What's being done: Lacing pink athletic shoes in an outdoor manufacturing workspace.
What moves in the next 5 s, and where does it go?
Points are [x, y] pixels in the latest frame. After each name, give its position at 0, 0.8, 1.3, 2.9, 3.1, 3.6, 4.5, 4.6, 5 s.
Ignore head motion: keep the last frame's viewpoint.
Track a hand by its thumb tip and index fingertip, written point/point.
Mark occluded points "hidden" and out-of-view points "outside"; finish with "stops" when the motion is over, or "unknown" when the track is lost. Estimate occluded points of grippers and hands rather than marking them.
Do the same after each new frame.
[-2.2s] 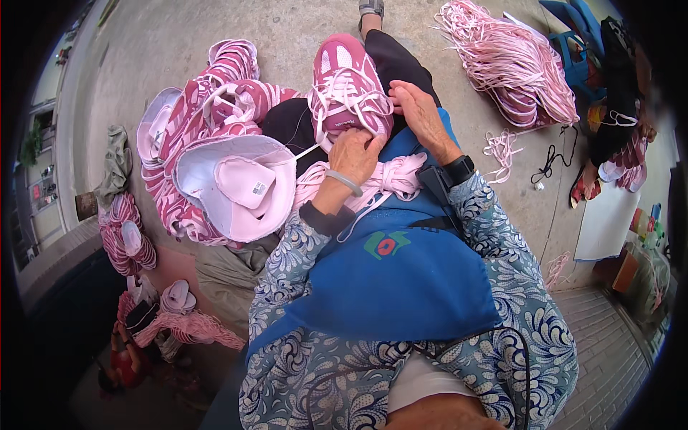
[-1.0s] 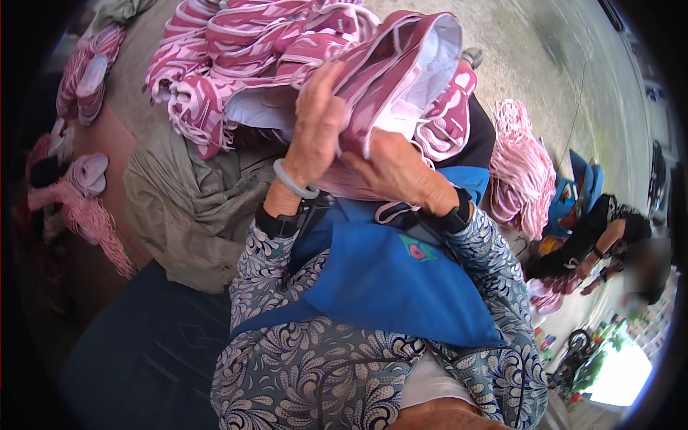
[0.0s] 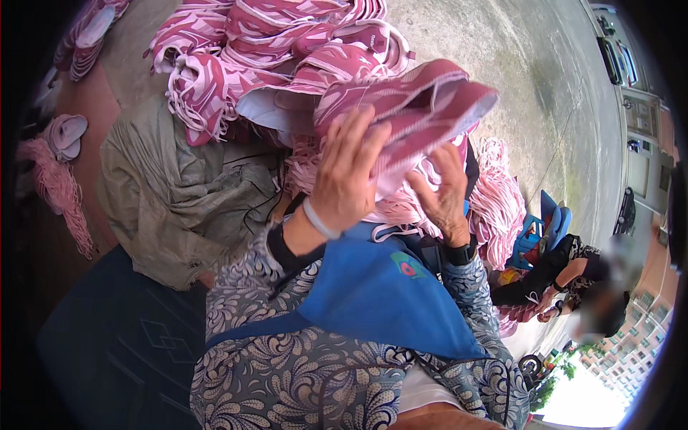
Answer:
laced pink shoe upper: [409, 120] [430, 132] [425, 135] [421, 135] [430, 142] [419, 154] [424, 123] [421, 104] [333, 93]
stack of laced pink shoe uppers: [317, 77] [317, 77] [317, 77] [317, 77] [352, 71] [340, 80] [359, 103] [366, 109] [446, 98]
left hand: [369, 158]/[389, 121] [418, 187]/[443, 163] [441, 213]/[455, 177] [307, 153]/[286, 130] [275, 107]/[272, 89] [312, 107]/[301, 88] [395, 175]/[413, 128] [437, 205]/[450, 188] [295, 90]/[278, 93]
right hand: [414, 171]/[426, 143] [441, 164]/[457, 150] [482, 174]/[483, 159] [507, 154]/[478, 129] [516, 173]/[475, 154] [514, 172]/[477, 155] [410, 89]/[409, 80] [403, 97]/[408, 79] [443, 159]/[458, 149]

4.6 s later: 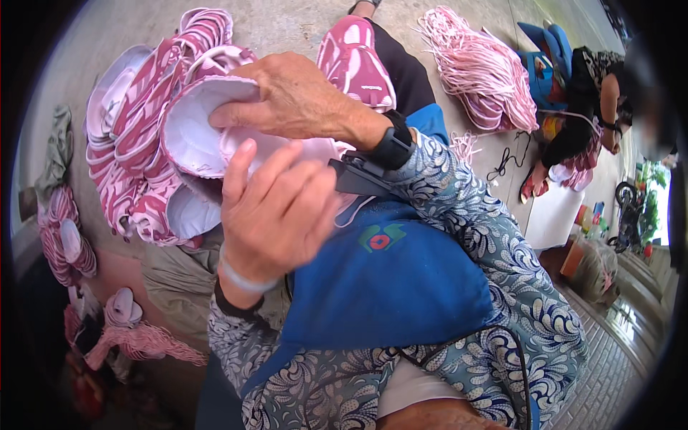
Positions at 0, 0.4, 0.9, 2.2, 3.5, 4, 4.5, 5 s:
laced pink shoe upper: [231, 134] [209, 165] [215, 146] stops
stack of laced pink shoe uppers: [210, 185] [237, 95] stops
unlaced pink shoe upper: [353, 62] [349, 67] [346, 59] [380, 77] stops
single pink shoelace: hidden hidden hidden [399, 154] [489, 116] [413, 74] [419, 114] [331, 84]
left hand: [332, 203]/[326, 179] [189, 188]/[183, 203] [333, 82]/[321, 51] [356, 128]/[354, 104] [403, 177]/[411, 148] [434, 98]/[431, 112] [354, 36]/[359, 74] [231, 79]/[228, 91]
right hand: [231, 128]/[234, 95] [366, 96]/[374, 70] [352, 85]/[358, 77] [409, 149]/[404, 142] [558, 93]/[559, 87] [485, 31]/[462, 20] [467, 132]/[466, 137] [429, 60]/[423, 56]

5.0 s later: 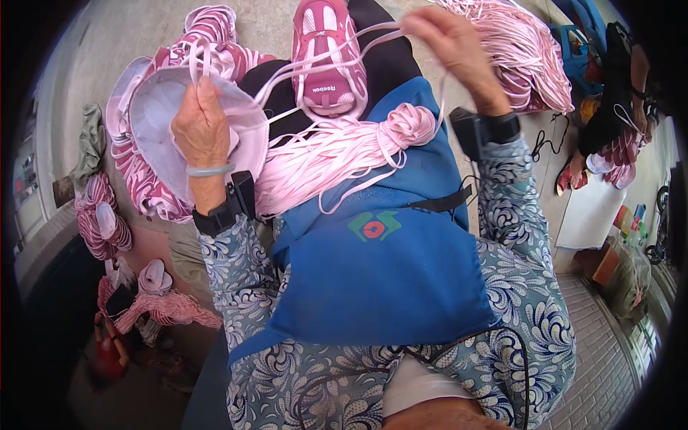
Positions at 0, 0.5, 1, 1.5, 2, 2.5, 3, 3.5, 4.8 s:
single pink shoelace: [301, 67] [270, 89] [273, 112] [317, 53] [316, 61] [342, 40] [331, 44] [319, 57] [334, 71]
left hand: [207, 79]/[213, 87] [191, 101]/[205, 107] [247, 98]/[246, 74] [255, 102]/[263, 110] [279, 95]/[271, 83] [328, 60]/[323, 52] [298, 80]/[293, 68] [293, 78]/[289, 78] [318, 60]/[311, 67]
right hand: [408, 26]/[409, 23] [342, 16]/[335, 21] [299, 115]/[298, 108] outside/[392, 7] [387, 56]/[374, 56] [397, 84]/[378, 71] [388, 64]/[386, 57] [356, 37]/[358, 37] [352, 52]/[360, 59]

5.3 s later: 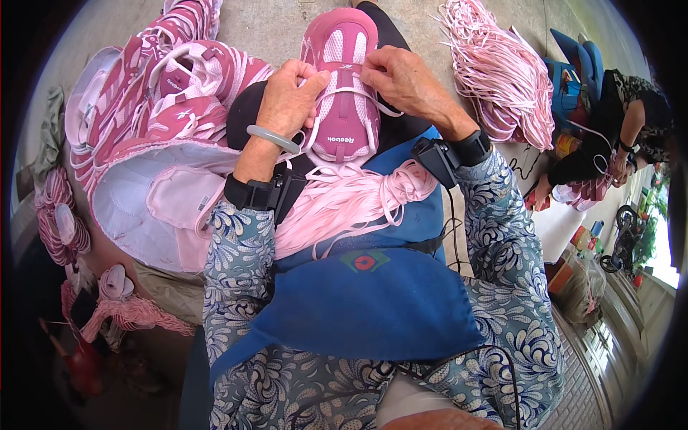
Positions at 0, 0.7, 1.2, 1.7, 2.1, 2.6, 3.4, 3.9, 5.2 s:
unlaced pink shoe upper: [341, 84] [345, 87] [345, 87] [345, 83] [343, 84] [340, 87] [329, 82] [329, 82] [359, 94]
single pink shoelace: [342, 90] [344, 92] [345, 90] [345, 87] [336, 88] [316, 101] [315, 91] [271, 164] [157, 263]
left hand: [329, 75]/[319, 81] [336, 74]/[325, 82] [338, 73]/[325, 81] [333, 75]/[324, 81] [334, 78]/[325, 82] [305, 81]/[310, 74] [299, 69]/[315, 58] [348, 79]/[360, 74] unknown
right hand: [366, 71]/[372, 72] [371, 72]/[376, 73] [369, 73]/[373, 76] [363, 79]/[365, 73] [352, 68]/[353, 65] [342, 70]/[343, 61] [331, 66]/[322, 53] [346, 59]/[342, 51] [388, 100]/[390, 87]

